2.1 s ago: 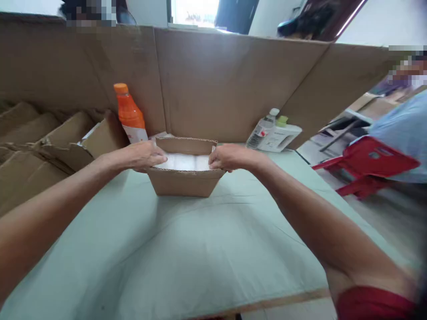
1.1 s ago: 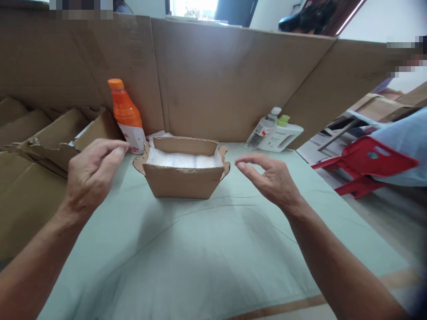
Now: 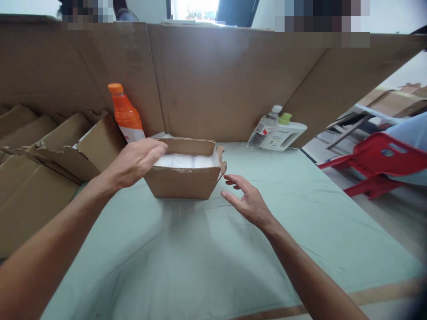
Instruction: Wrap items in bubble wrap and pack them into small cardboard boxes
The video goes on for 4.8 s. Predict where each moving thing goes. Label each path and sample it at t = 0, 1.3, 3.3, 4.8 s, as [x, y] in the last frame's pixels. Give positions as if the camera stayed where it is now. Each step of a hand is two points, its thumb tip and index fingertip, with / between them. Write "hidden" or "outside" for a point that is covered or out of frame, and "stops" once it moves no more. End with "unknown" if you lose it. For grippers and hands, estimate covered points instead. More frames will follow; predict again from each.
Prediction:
small open cardboard box: [183, 172] [147, 215] [319, 153] [319, 153]
small open cardboard box: [32, 197] [32, 197] [32, 197] [78, 259]
left hand: [161, 146]/[160, 152] [115, 243]/[107, 224] [204, 247]/[212, 240] [55, 306]/[39, 280]
right hand: [223, 190]/[221, 178] [192, 251]/[199, 210] [289, 189]/[305, 186] [147, 254]/[150, 217]

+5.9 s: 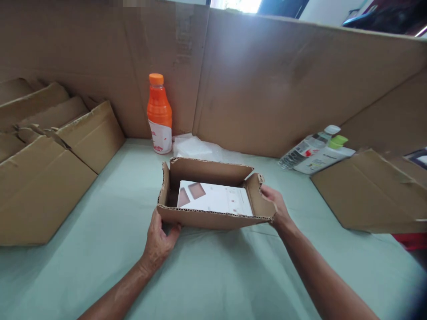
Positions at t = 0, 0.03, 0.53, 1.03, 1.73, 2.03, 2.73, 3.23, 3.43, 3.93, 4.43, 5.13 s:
small open cardboard box: [213, 200] [214, 199] [215, 197] [203, 205] [200, 202] [201, 202] [190, 208] [195, 204] [190, 199] stops
white printed product box: [215, 199] [215, 198] [215, 201] [211, 198] [208, 190] [207, 189] [184, 195] [192, 188] [188, 184] stops
bubble wrap strip: [216, 154] [216, 154] [205, 149] [294, 262] [294, 262] [294, 262] [294, 262] [294, 262] [294, 262] [280, 259] outside outside
left hand: [175, 223]/[169, 208] [176, 223]/[169, 208] [176, 223]/[164, 202] [172, 224]/[164, 206] [166, 220]/[161, 213] [165, 220]/[163, 210] [166, 218]/[162, 205] [163, 218]/[159, 209] [160, 217]/[156, 206] [150, 229]/[134, 204] outside outside
right hand: [247, 191]/[242, 192] [245, 182]/[241, 184] [226, 141]/[226, 142] [286, 244]/[282, 234] [224, 223]/[225, 209] [267, 223]/[269, 198] [201, 188]/[225, 199] [231, 227]/[230, 209] [231, 236]/[231, 212] [278, 277]/[262, 262] outside outside

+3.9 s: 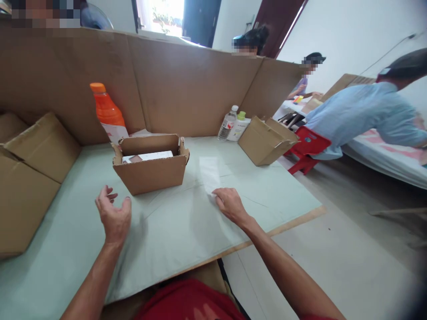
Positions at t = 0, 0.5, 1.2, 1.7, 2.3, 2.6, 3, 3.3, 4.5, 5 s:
bubble wrap strip: [211, 180] [195, 223] [197, 218] [196, 217] [194, 218] [185, 234] [189, 238] [177, 233] [174, 150] [174, 153]
left hand: [128, 197]/[109, 184] [184, 256]/[187, 236] [183, 255]/[186, 235] [187, 244]/[190, 229] [180, 230]/[172, 216] [185, 240]/[182, 224] [181, 244]/[185, 227] [175, 241]/[175, 225] [155, 204]/[159, 200] [130, 196]/[123, 185]
right hand: [218, 196]/[211, 194] [199, 253]/[189, 247] [199, 247]/[194, 246] [201, 243]/[194, 238] [199, 233]/[194, 225] [194, 239]/[190, 234] [189, 244]/[184, 222] [183, 237]/[175, 223] [181, 149]/[179, 154] [196, 142]/[193, 142]

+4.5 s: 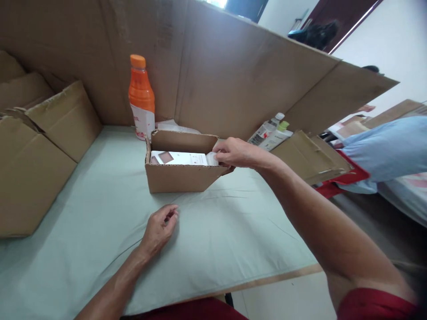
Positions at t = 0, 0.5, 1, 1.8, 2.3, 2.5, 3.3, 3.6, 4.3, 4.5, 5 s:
small open cardboard box: [185, 165] [185, 165] [223, 169] [207, 220] [246, 235] [248, 233] [382, 246] [373, 227] [332, 206] stops
small open cardboard box: [33, 176] [33, 176] [33, 176] [33, 176] [33, 176] [33, 176] [33, 176] [33, 176] [33, 176] [33, 176] [4, 193]
white printed product box: [179, 158] [179, 158] [217, 164] [210, 227] [242, 232] [248, 230] [397, 243] hidden hidden hidden hidden
bubble wrap strip: [213, 158] [211, 161] [249, 171] [227, 189] [227, 191] [228, 191] hidden hidden hidden hidden hidden
left hand: [176, 214]/[179, 208] [154, 201]/[147, 186] [192, 183]/[184, 168] [167, 291]/[165, 267] [208, 301]/[211, 259] [214, 291]/[213, 251] [335, 288]/[330, 245] [329, 266]/[326, 235] [243, 306]/[252, 290] [146, 235]/[154, 218] outside
right hand: [221, 158]/[216, 163] [245, 155]/[239, 154] [237, 188]/[238, 189] [238, 204]/[234, 192] [242, 289]/[247, 256] [241, 281]/[253, 251] [366, 274]/[358, 254] [364, 254]/[359, 240] [263, 255]/[258, 244] [214, 261]/[209, 254] [201, 258]/[196, 253]

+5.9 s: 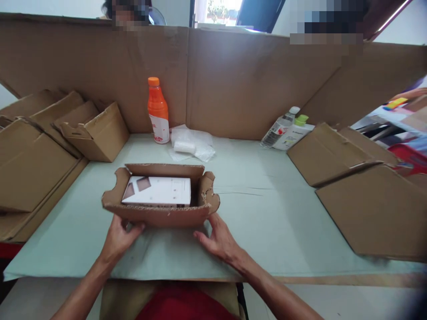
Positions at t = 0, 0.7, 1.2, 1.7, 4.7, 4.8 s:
small open cardboard box: [162, 197] [188, 172] [185, 167] [182, 160] [182, 145] [182, 145]
bubble wrap strip: [185, 148] [185, 148] [236, 166] [234, 172] [193, 213] [187, 216]
left hand: [145, 220]/[133, 206] [168, 191]/[158, 184] [167, 187]/[159, 181] [163, 184]/[154, 174] unknown
right hand: [197, 229]/[197, 208] [199, 144]/[198, 142] [238, 161]/[239, 162] [206, 176]/[209, 175] [209, 195]/[206, 193] [203, 191]/[201, 189]

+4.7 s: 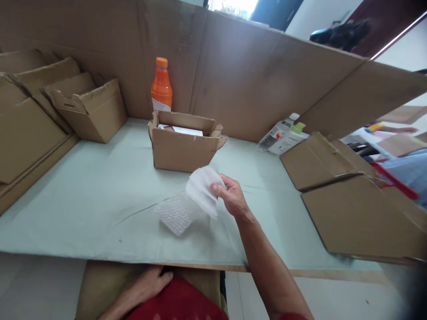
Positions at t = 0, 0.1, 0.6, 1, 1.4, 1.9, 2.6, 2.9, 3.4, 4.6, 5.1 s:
bubble wrap strip: [190, 201] [184, 203] [177, 204] [177, 209] [175, 213] [181, 205] [177, 207] [173, 210] [175, 213] [160, 245] [170, 218]
right hand: [207, 185]/[203, 183] [202, 181]/[198, 179] [192, 175]/[189, 166] [182, 178]/[181, 165] [187, 192]/[184, 194] [200, 163]/[199, 167] [173, 194]/[170, 186] [181, 184]/[179, 177] [193, 184]/[189, 183] [177, 279]/[165, 259] [199, 245]/[192, 237]

